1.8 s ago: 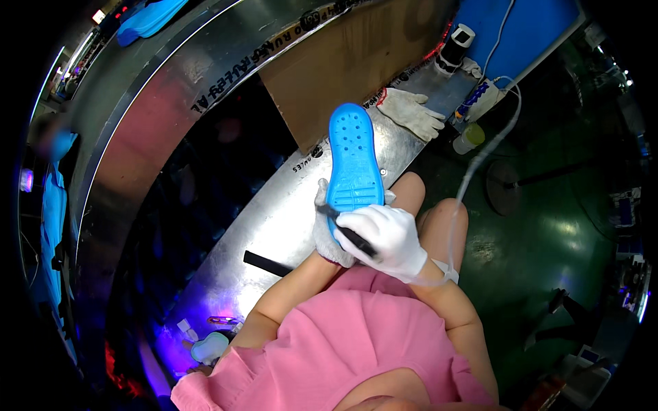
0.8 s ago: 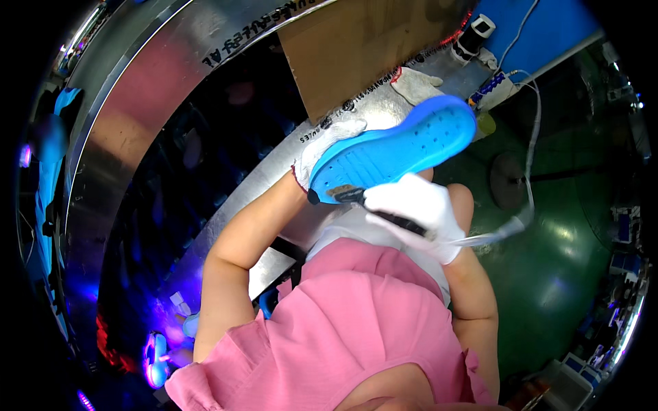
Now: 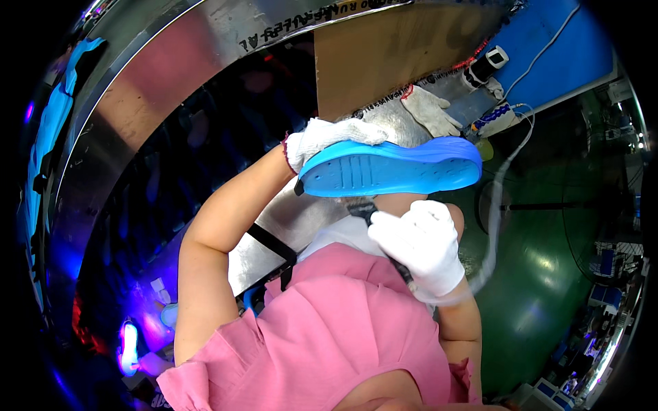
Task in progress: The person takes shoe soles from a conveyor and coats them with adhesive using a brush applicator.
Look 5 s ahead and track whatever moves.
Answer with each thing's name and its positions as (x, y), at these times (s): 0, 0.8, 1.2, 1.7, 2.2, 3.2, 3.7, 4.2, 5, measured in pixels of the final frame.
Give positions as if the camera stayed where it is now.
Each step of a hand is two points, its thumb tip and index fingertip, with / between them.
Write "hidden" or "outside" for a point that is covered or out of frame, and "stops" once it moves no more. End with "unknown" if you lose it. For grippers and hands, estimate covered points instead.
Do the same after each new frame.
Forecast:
black brush applicator with hose: (385, 240) (414, 247) (411, 251) (437, 231) (449, 201) (393, 173) (400, 200) (341, 219) (394, 257)
blue shoe sole: (391, 170) (381, 144) (352, 127) outside stops
blue shoe sole: (82, 57) (82, 57) (82, 57) (110, 64) (176, 89) (360, 165) (358, 156) (321, 129) (410, 191)
left hand: (380, 133)/(386, 142) (355, 101)/(384, 127) (285, 98)/(372, 113) (111, 14)/(108, 8) (229, 208)/(228, 190) (322, 165)/(359, 162) (313, 161)/(363, 162) (291, 145)/(347, 147) (390, 148)/(414, 174)
right hand: (390, 237)/(387, 227) (408, 236)/(410, 225) (386, 252)/(406, 239) (423, 234)/(441, 222) (446, 201)/(451, 190) (370, 179)/(377, 170) (364, 203)/(369, 195) (331, 219)/(339, 210) (389, 253)/(383, 239)

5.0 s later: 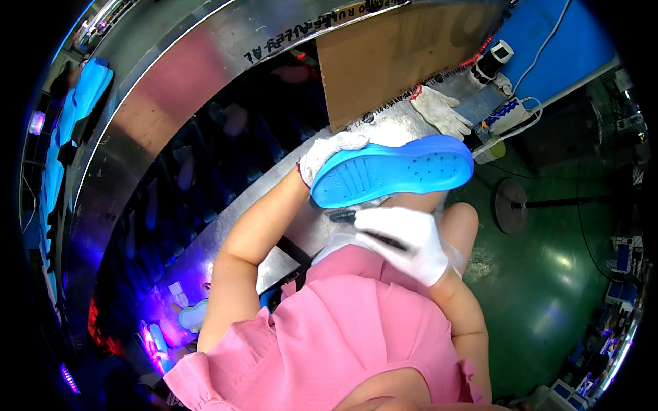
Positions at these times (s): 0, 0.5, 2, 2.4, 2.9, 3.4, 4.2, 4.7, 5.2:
black brush applicator with hose: (376, 235) (399, 245) (428, 255) (423, 230) (441, 214) (396, 168) (360, 235) (378, 240) (367, 252)
blue shoe sole: (391, 172) (380, 182) outside outside stops
blue shoe sole: (89, 87) (89, 87) (89, 87) (86, 74) (111, 96) (358, 170) (370, 161) (367, 155) (395, 192)
left hand: (361, 132)/(392, 155) (375, 146)/(383, 151) (139, 28)/outside (101, 74)/(92, 72) (107, 214)/(92, 197) (348, 213)/(342, 203) (332, 167)/(383, 175) (324, 149)/(381, 149) (362, 160)/(389, 167)
right hand: (372, 232)/(363, 218) (379, 236)/(373, 223) (407, 263)/(426, 246) (410, 234)/(421, 215) (433, 215)/(442, 203) (389, 167)/(390, 167) (360, 221)/(366, 213) (368, 231)/(377, 223) (361, 256)/(354, 245)

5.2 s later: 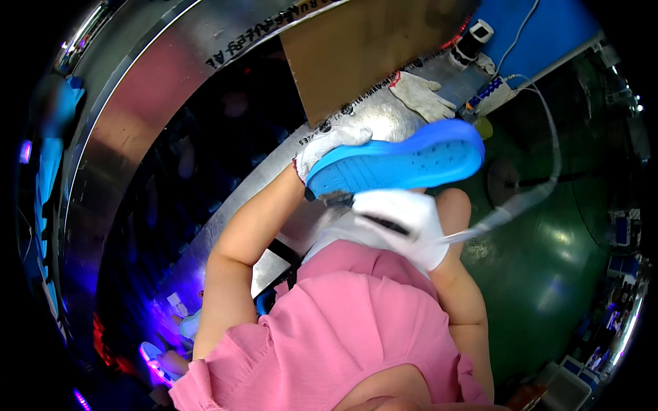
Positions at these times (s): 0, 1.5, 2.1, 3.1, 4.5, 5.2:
black brush applicator with hose: (374, 218) (414, 183) (430, 213) (388, 146) (396, 190) (360, 245)
blue shoe sole: (396, 164) (381, 135) outside stops
blue shoe sole: (67, 102) (67, 102) (67, 102) (349, 158) (358, 140) (385, 180)
left hand: (360, 130)/(387, 138) (335, 110)/(394, 115) unknown
right hand: (369, 223)/(361, 210) (402, 174)/(404, 166) (413, 217)/(426, 203) (377, 141)/(379, 145) (368, 199)/(380, 183) (359, 245)/(350, 235)

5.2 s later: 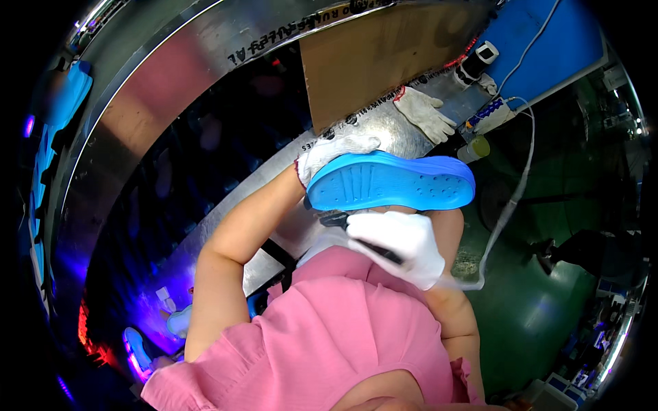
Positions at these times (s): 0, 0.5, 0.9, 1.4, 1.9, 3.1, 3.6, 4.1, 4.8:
black brush applicator with hose: (366, 241) (386, 245) (401, 224) (435, 231) (425, 234) (423, 194) (383, 154) (366, 203) (405, 201)
blue shoe sole: (391, 183) (382, 175) (376, 160) (369, 148) (327, 96) outside stops
blue shoe sole: (72, 92) (72, 92) (72, 92) (72, 92) (72, 92) (343, 159) (356, 158) (376, 151) (367, 143)
left hand: (370, 135)/(387, 151) (373, 130)/(382, 135) (356, 115)/(369, 117) (341, 86)/(374, 137) (242, 72)/(350, 70) (329, 220)/(334, 215) (324, 162)/(368, 166) (327, 167)/(373, 168) (312, 145)/(376, 156)
right hand: (365, 241)/(357, 231) (384, 244)/(371, 228) (400, 228)/(397, 217) (417, 219)/(421, 207) (399, 244)/(417, 224) (417, 192)/(422, 186) (372, 156)/(375, 160) (361, 195)/(364, 186) (381, 202)/(391, 190)

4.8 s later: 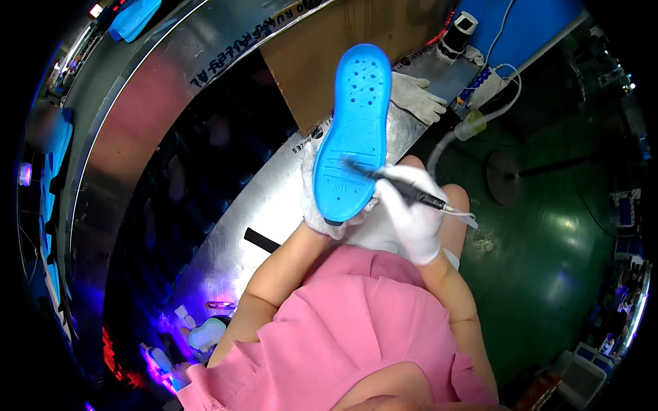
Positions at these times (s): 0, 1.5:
black brush applicator with hose: (399, 186) (395, 220)
blue shoe sole: (354, 134) (374, 166)
left hand: (302, 144)/(366, 145) (341, 129)/(351, 134)
right hand: (375, 190)/(384, 177) (387, 226)/(380, 211)

